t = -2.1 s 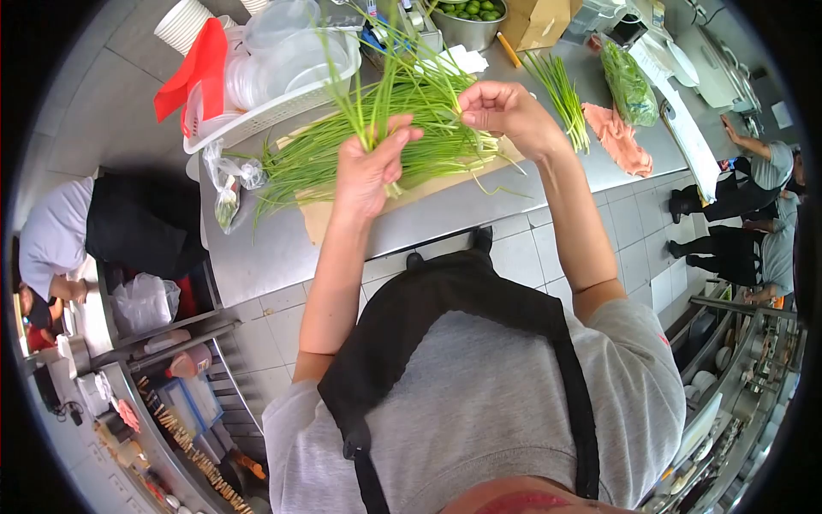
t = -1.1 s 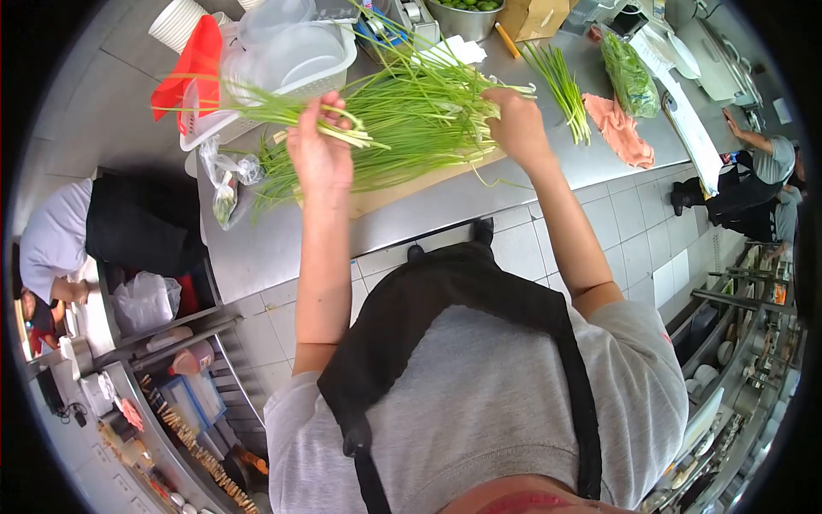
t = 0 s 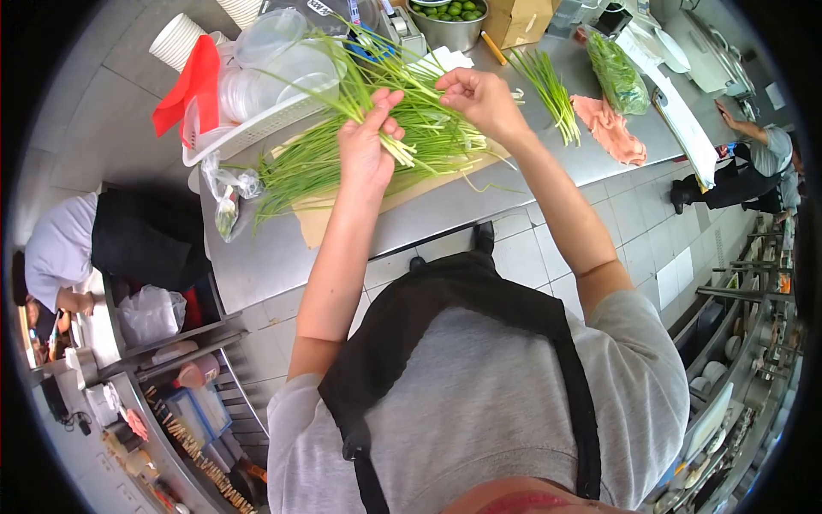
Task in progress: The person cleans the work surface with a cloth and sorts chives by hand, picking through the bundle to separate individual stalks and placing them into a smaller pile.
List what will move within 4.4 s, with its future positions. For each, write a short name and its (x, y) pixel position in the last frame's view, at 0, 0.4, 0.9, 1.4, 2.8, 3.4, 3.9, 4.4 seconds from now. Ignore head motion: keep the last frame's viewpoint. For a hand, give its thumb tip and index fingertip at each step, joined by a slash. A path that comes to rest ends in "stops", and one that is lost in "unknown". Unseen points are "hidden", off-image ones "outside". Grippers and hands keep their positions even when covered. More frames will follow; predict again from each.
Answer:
bunch of green chives: (360, 113) (360, 111) (345, 131) (368, 113) (360, 131) (350, 135) stops
left hand: (382, 96)/(384, 90) (388, 97)/(382, 96) (370, 115)/(355, 113) (396, 105)/(387, 103) (378, 132)/(384, 138) (378, 141)/(386, 154) (361, 145)/(373, 162) (358, 146)/(363, 166)
right hand: (445, 98)/(442, 88) (433, 122)/(431, 112) (420, 118)/(421, 114) (414, 119)/(422, 115) (403, 134)/(409, 135) (381, 118)/(361, 117) (395, 63)/(372, 57) (379, 90)/(379, 84)

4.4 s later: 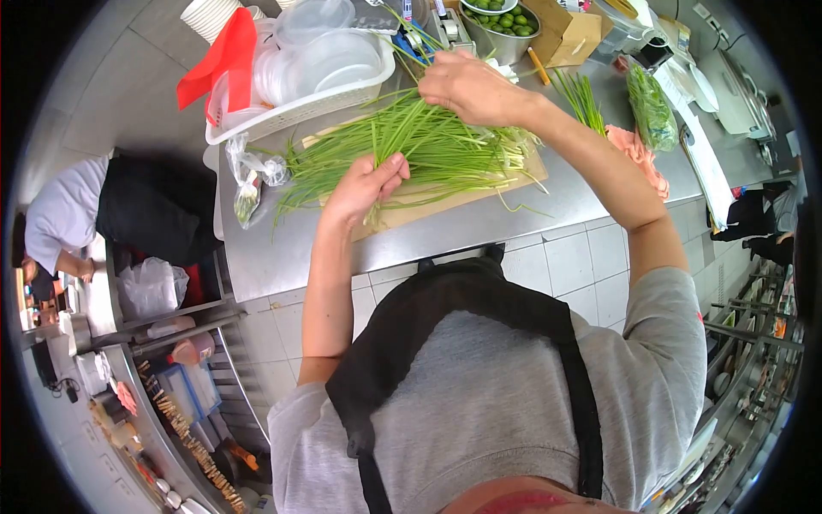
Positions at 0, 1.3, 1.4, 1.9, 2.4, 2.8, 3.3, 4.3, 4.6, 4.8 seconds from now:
bunch of green chives: (392, 139) (384, 138) (387, 134) (391, 134) (350, 133) (366, 135) (333, 138) (425, 123) (596, 109) (589, 117)
left hand: (405, 152)/(407, 173) (401, 142)/(399, 166) (400, 142)/(398, 167) (403, 143)/(406, 164) (341, 111)/(359, 102) (354, 112)/(365, 109) (314, 119)/(319, 118) (423, 111)/(441, 103) unknown
right hand: (434, 97)/(434, 91) (416, 96)/(400, 94) (428, 61)/(417, 58) (434, 82)/(431, 71) (429, 139)/(428, 138) (416, 175)/(433, 186) (525, 123)/(533, 142) (453, 149)/(459, 126) (596, 121)/(604, 122) (588, 136)/(599, 120)

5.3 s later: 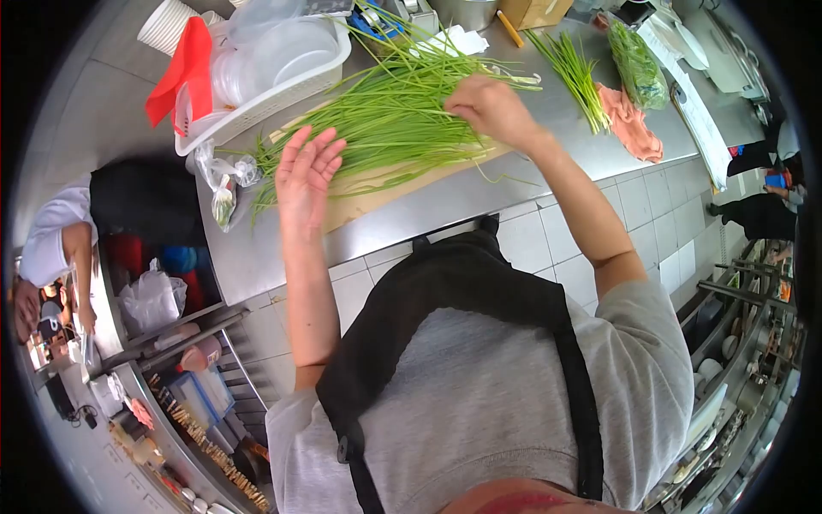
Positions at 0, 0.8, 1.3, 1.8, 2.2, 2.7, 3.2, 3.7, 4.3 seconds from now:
small bunch of a few chive stalks: hidden hidden hidden (420, 66) (400, 71) (406, 71) (386, 85) (356, 98) (348, 96)
left hand: (310, 141)/(311, 125) (342, 145)/(352, 139) (370, 149)/(380, 147) (401, 171)/(410, 168) (405, 90)/(401, 85) (446, 99)/(450, 107) (420, 88)/(421, 92) (381, 89)/(383, 91) (369, 91)/(372, 91)
right hand: (462, 104)/(458, 98) (430, 105)/(428, 100) (445, 136)/(440, 135) (461, 85)/(453, 81) (449, 80)/(447, 76) (450, 78)/(451, 81) (444, 96)/(445, 98) (466, 76)/(466, 76) (456, 85)/(449, 72)

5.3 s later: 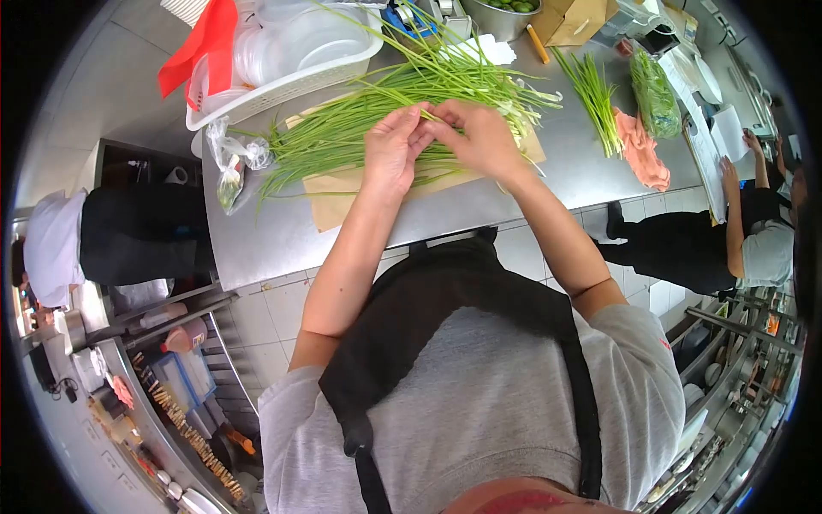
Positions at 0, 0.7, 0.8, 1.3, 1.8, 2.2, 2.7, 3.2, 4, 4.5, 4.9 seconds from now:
small bunch of a few chive stalks: (393, 98) (400, 104) (386, 100) (314, 103) (423, 90) (401, 94) (406, 88) (393, 85) (409, 93) (415, 101) (389, 106)
left hand: (416, 105)/(426, 104) (416, 104)/(425, 104) (403, 101)/(414, 103) (330, 109)/(343, 108) (443, 99)/(445, 103) (421, 91)/(426, 97) (422, 91)/(426, 92) (404, 95)/(411, 96) (413, 117)/(426, 123) (411, 122)/(423, 131) (401, 107)/(418, 110)
right hand: (437, 119)/(440, 109) (449, 105)/(448, 106) (462, 98)/(459, 97) (494, 144)/(494, 145) (466, 127)/(469, 118) (489, 96)/(492, 101) (455, 105)/(456, 106) (492, 81)/(482, 63) (456, 62)/(439, 51) (453, 68)/(438, 48) (470, 67)/(465, 47)

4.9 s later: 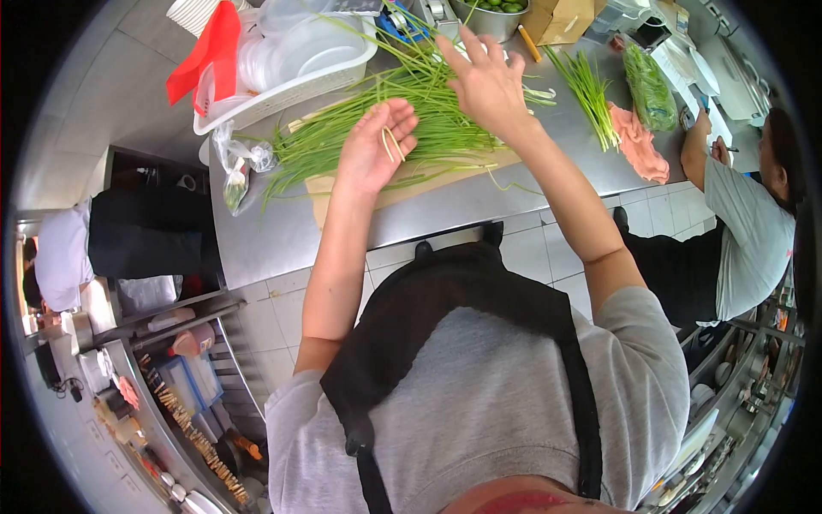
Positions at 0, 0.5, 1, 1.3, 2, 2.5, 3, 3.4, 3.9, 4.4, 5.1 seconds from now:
small bunch of a few chive stalks: (381, 105) (417, 97) (589, 91) hidden hidden hidden hidden hidden hidden hidden hidden
left hand: (393, 106)/(409, 108) (403, 103)/(414, 95) (379, 98)/(385, 84) (430, 110)/(432, 99) (459, 131)/(469, 123) (436, 132)/(446, 126) (439, 130)/(450, 125) (415, 126)/(425, 118) (321, 166)/(331, 159) (319, 177)/(325, 169) (423, 125)/(405, 93)
right hand: (458, 65)/(452, 46) (409, 126)/(414, 118) (599, 96)/(602, 95) (591, 118)/(597, 118) (611, 101)/(613, 105) (616, 101)/(619, 104) (618, 112)/(619, 109) (645, 130)/(647, 132) (553, 83)/(551, 74) (513, 79)/(511, 74) (465, 117)/(465, 120)

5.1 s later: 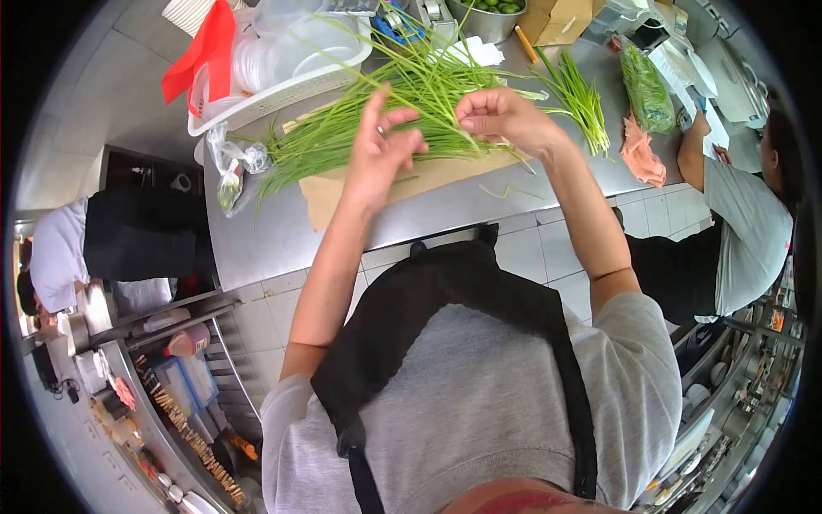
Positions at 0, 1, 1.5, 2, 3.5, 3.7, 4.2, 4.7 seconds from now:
single long chive stalk: (417, 108) (346, 94) (345, 112) (391, 117) (456, 19) hidden hidden hidden
left hand: (417, 128)/(400, 94) (383, 96)/(384, 95) (378, 103)/(383, 108) (403, 132)/(398, 146) (422, 181)/(426, 177) (419, 183)/(420, 171) (399, 191)/(392, 181) (382, 192)/(380, 185)
right hand: (460, 120)/(460, 123) (412, 122)/(410, 123) (442, 98)/(445, 94) (408, 93)/(384, 90) (511, 19)/(506, 13) (495, 47)/(489, 38) (446, 147)/(440, 145) (458, 94)/(455, 90)

